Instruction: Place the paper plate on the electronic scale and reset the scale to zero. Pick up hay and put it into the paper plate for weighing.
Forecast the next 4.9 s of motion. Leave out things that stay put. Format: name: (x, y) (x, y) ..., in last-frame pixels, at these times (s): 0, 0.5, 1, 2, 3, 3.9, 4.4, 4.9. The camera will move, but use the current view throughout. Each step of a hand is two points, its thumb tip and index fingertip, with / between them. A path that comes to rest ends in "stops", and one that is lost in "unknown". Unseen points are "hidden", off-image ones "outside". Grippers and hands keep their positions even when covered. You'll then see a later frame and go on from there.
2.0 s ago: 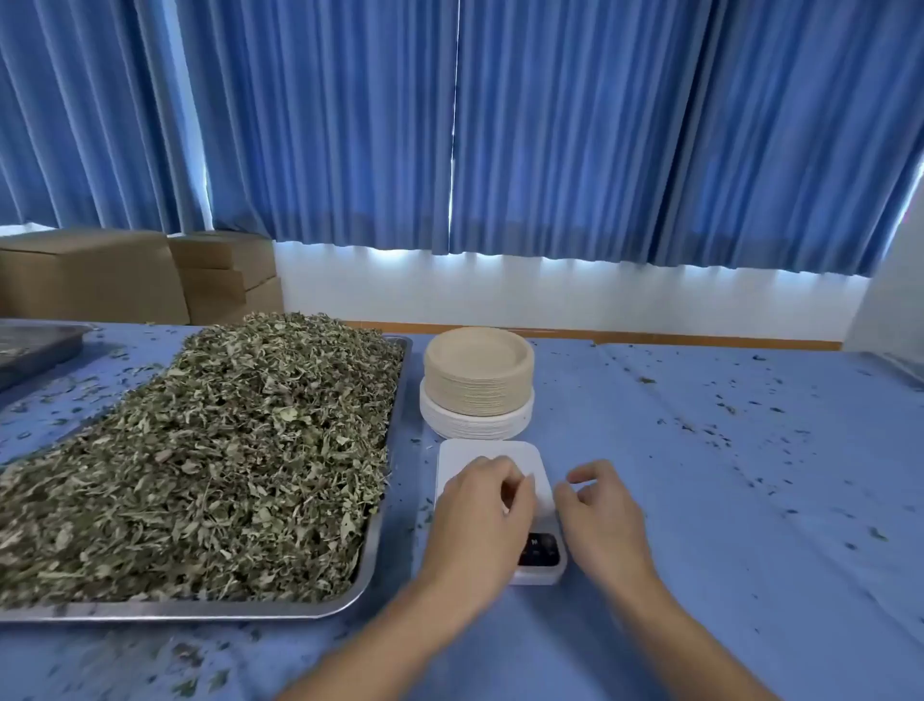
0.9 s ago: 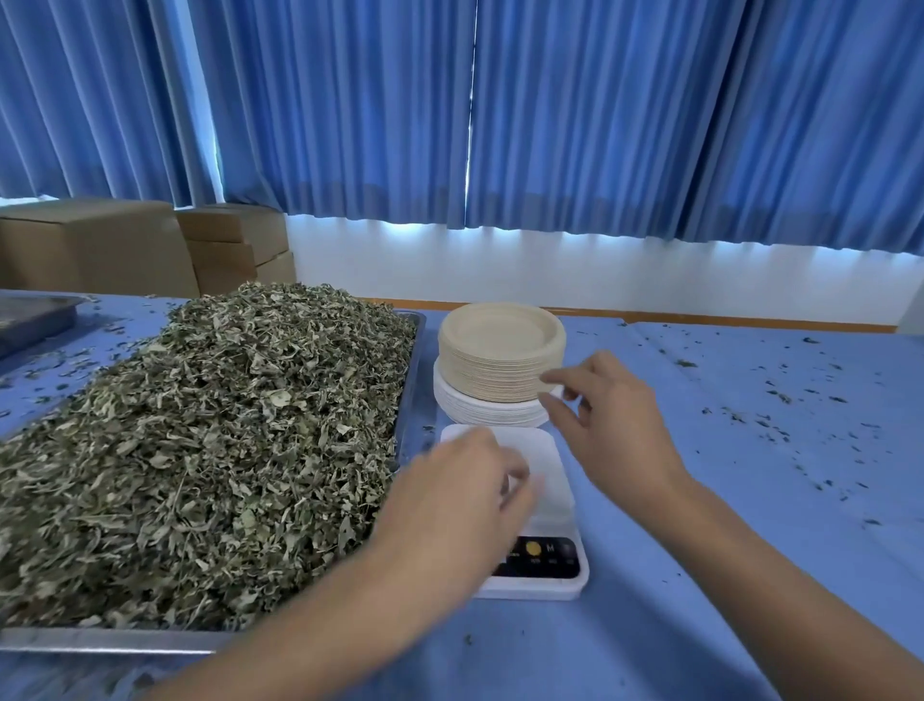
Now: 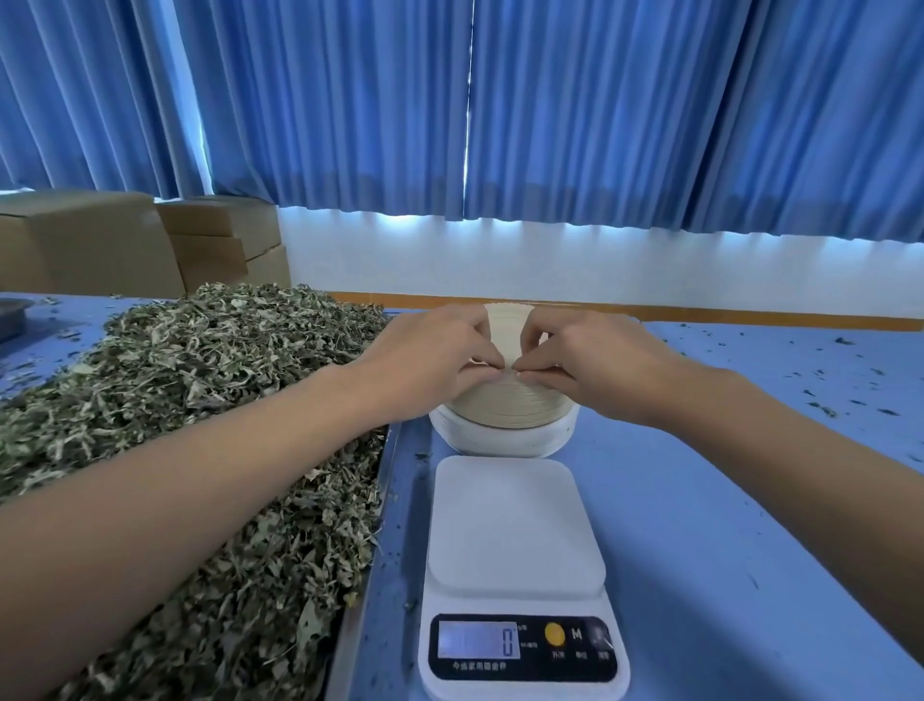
beige paper plate: (507, 337) (508, 325) (510, 361) (511, 539) stops
handful of hay: hidden hidden hidden hidden hidden (341, 460) (346, 376) (519, 537)
left hand: (503, 368)/(510, 366) (508, 339)/(507, 340) (503, 390)/(505, 383) (371, 488)/(387, 484) (367, 497)/(406, 490) (329, 451)/(360, 443) (352, 379)/(376, 362) (545, 531)/(554, 501)
right hand: (519, 366)/(523, 378) (529, 333)/(534, 344) (571, 381)/(565, 380) (592, 618)/(636, 656) (599, 649)/(649, 673) (647, 460)/(640, 485) (658, 451)/(650, 476) (655, 448)/(649, 476)

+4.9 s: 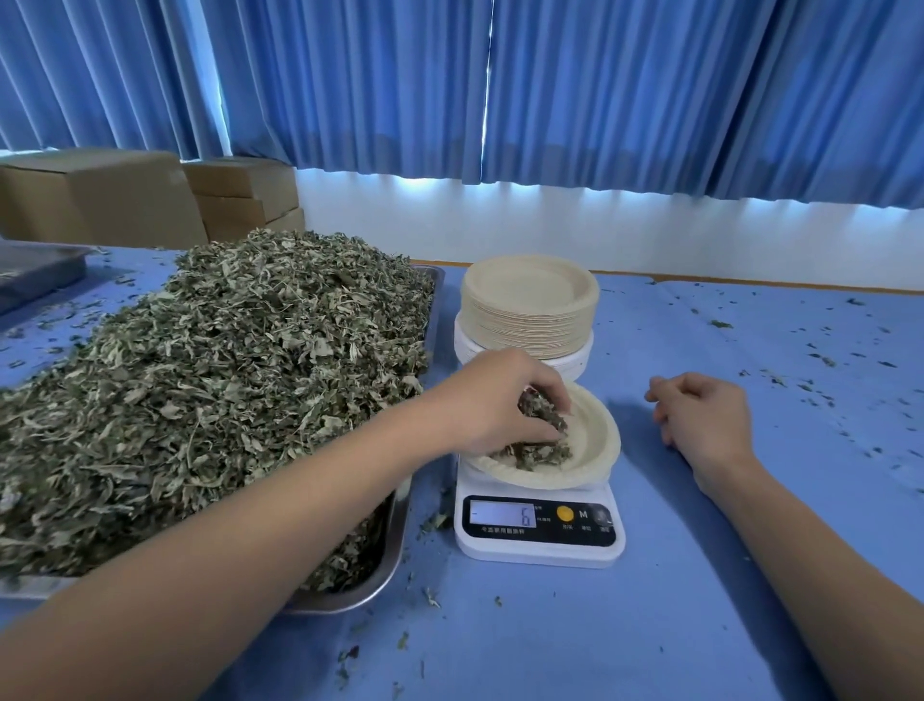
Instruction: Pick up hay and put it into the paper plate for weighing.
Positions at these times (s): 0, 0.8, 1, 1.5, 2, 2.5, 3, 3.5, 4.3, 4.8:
handful of hay: hidden hidden hidden (403, 392) (406, 369) (444, 348) (509, 395) stops
left hand: (559, 432)/(567, 410) (385, 375)/(404, 376) (382, 367)/(399, 369) (395, 411)/(398, 402) (368, 363)/(401, 370) (440, 336)/(457, 335) (500, 377)/(517, 347) (388, 413)/(393, 405) (383, 405)/(397, 395) (367, 400)/(384, 396)
right hand: (658, 380)/(652, 403) (655, 383)/(647, 407) (655, 385)/(647, 409) (653, 385)/(646, 412) (655, 384)/(647, 410) (656, 381)/(648, 408) (652, 383)/(646, 409) (634, 404)/(637, 432) (623, 447)/(635, 471) (622, 458)/(635, 479)

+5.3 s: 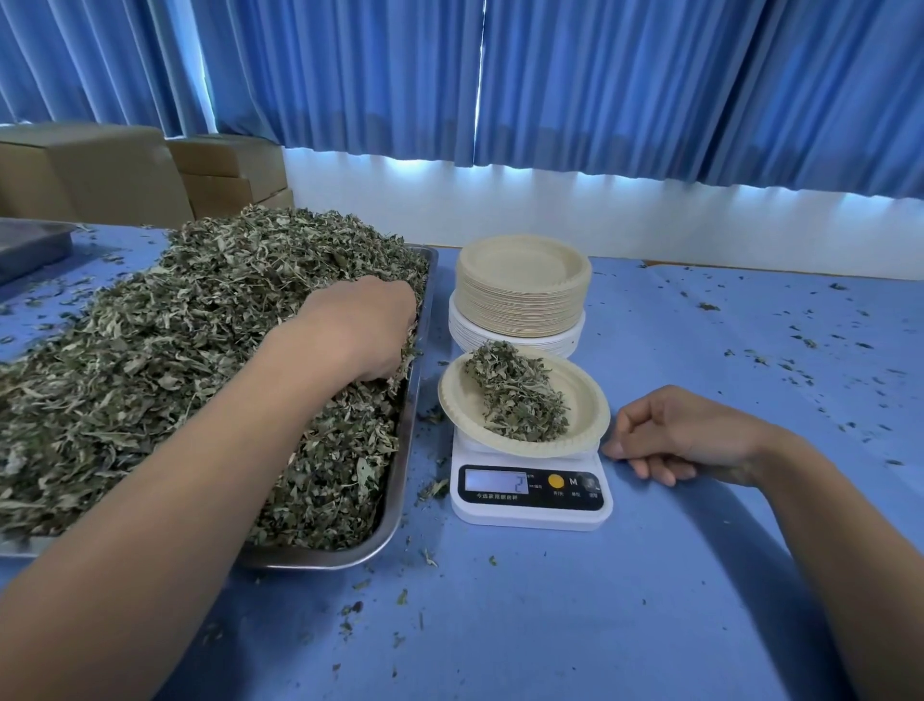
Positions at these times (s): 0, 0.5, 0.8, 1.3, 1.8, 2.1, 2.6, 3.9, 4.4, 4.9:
handful of hay: (400, 361) (466, 325) (515, 380) (496, 374) (496, 374) (496, 374) hidden hidden hidden hidden
handful of hay: hidden hidden hidden hidden hidden hidden hidden (518, 349) (510, 376) (510, 376)
left hand: (376, 350)/(391, 337) (450, 327)/(470, 309) (498, 381)/(519, 372) (397, 329)/(425, 304) (363, 372)/(391, 346) (495, 345)/(508, 311) (508, 372)/(537, 362) (525, 336)/(532, 325) (494, 337)/(503, 324) (375, 383)/(393, 348)
right hand: (606, 456)/(628, 463) (607, 453)/(627, 459) (603, 451)/(625, 458) (603, 447)/(621, 459) (606, 444)/(621, 459) (610, 434)/(618, 452) stops

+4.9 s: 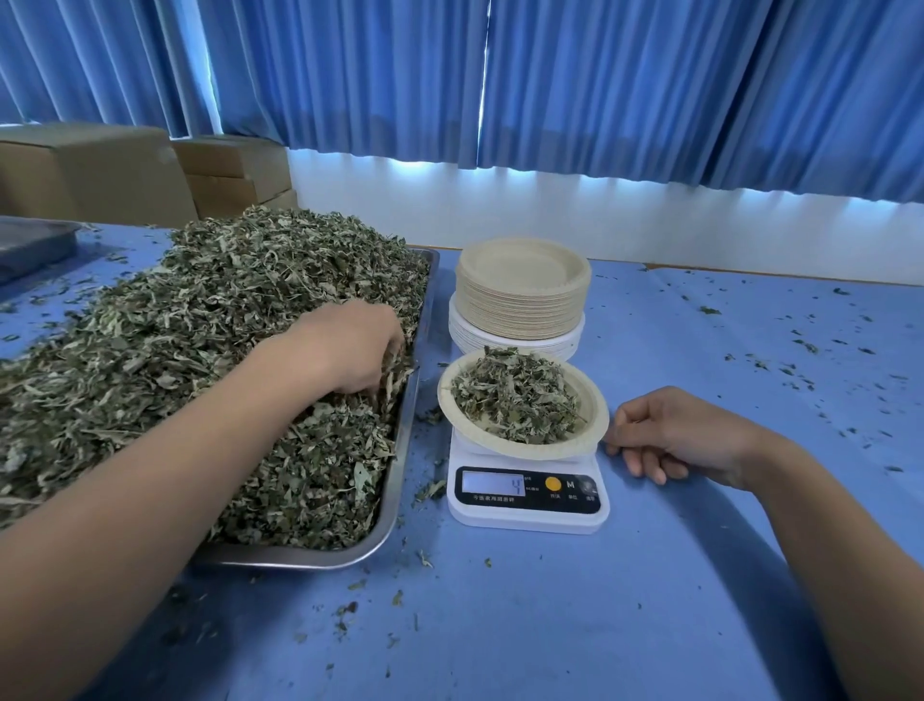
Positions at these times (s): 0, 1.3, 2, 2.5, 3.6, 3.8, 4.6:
beige paper plate: (523, 405) (523, 405) (523, 405) (523, 405) (526, 404) (576, 399) (660, 305)
handful of hay: (390, 376) (529, 375) (529, 375) (529, 375) hidden hidden hidden
left hand: (374, 384)/(393, 350) (555, 335)/(555, 320) (381, 397)/(396, 364) (469, 341)/(477, 314) (499, 354)/(475, 355) (542, 327)/(510, 362) (645, 316)/(628, 310)
right hand: (605, 439)/(617, 456) (608, 438)/(615, 456) (604, 437)/(617, 455) (604, 438)/(616, 456) (583, 393)/(592, 412) (637, 394)/(635, 407) (687, 326)/(695, 335)

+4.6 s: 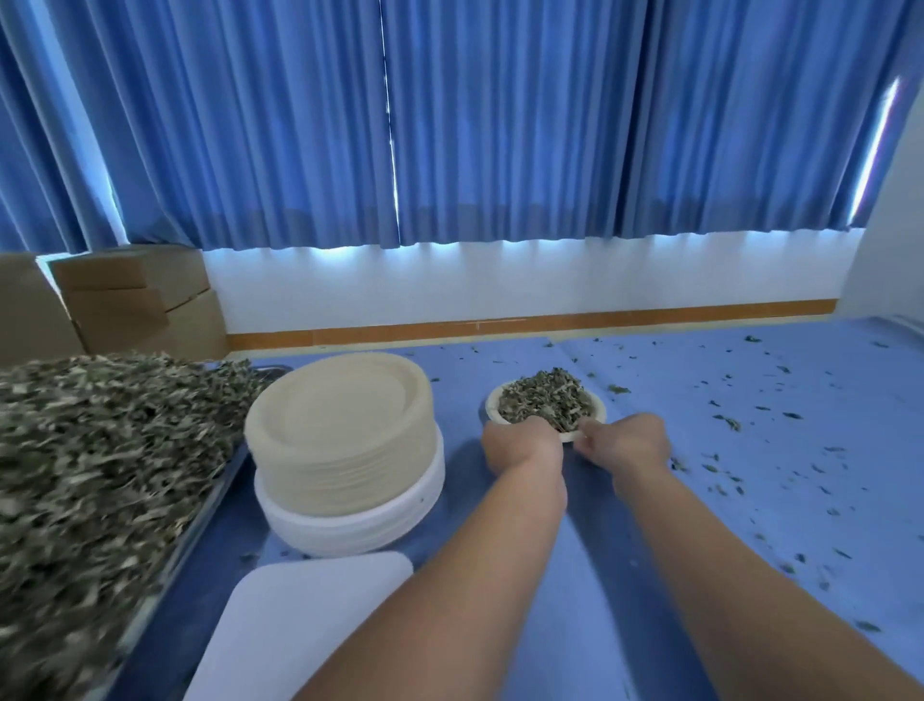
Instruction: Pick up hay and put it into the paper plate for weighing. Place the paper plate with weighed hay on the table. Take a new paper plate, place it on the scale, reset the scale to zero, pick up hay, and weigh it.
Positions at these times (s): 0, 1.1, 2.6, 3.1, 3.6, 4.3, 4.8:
beige paper plate: (544, 409) (490, 415) stops
beige paper plate: (341, 408) (341, 408) (318, 404) (268, 418) (271, 673) outside outside
left hand: (526, 429)/(510, 418) (308, 405)/(346, 387) (293, 444)/(310, 432) (232, 445)/(257, 434) outside (54, 682)/(88, 681) (46, 686)/(101, 659)
right hand: (585, 425)/(594, 437) (334, 418)/(334, 415) (317, 433)/(323, 434) (276, 445)/(297, 432) outside outside outside

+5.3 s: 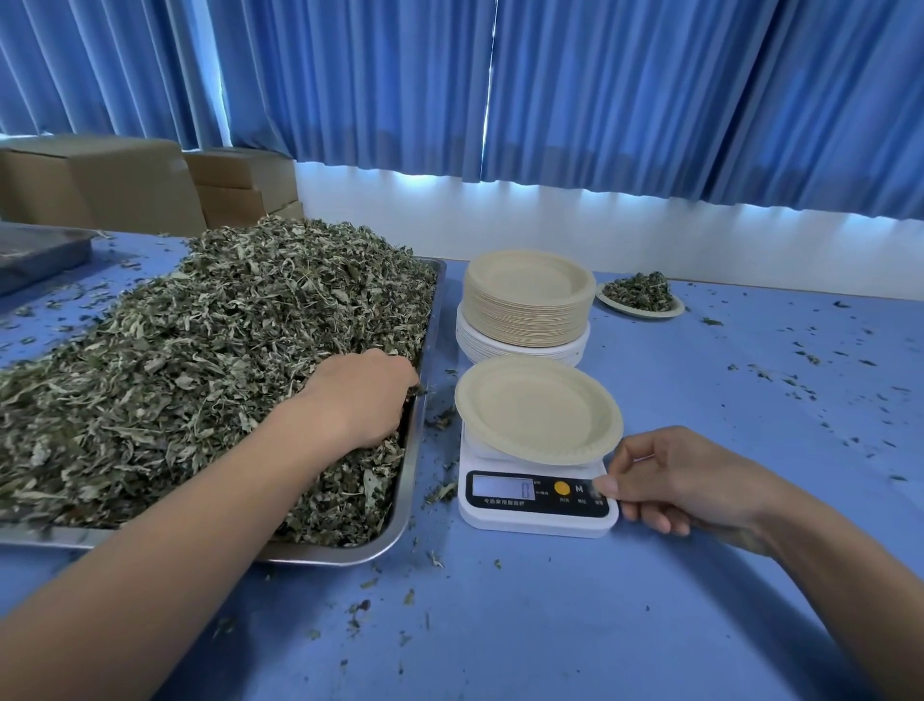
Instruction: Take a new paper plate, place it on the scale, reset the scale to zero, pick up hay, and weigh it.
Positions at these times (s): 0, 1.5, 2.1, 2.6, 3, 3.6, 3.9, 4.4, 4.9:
handful of hay: hidden (515, 338) (536, 409) stops
handful of hay: hidden hidden hidden hidden (404, 354) (414, 309) (496, 345) (507, 388) (507, 388)
left hand: (382, 393)/(402, 394) (508, 337)/(529, 331) (397, 411)/(382, 383) (387, 390)/(392, 360) (392, 365)/(391, 338) (399, 321)/(404, 301) (503, 355)/(506, 318) (389, 382)/(398, 359) (386, 387)/(395, 360)
right hand: (591, 492)/(616, 501) (631, 401)/(630, 420) stops

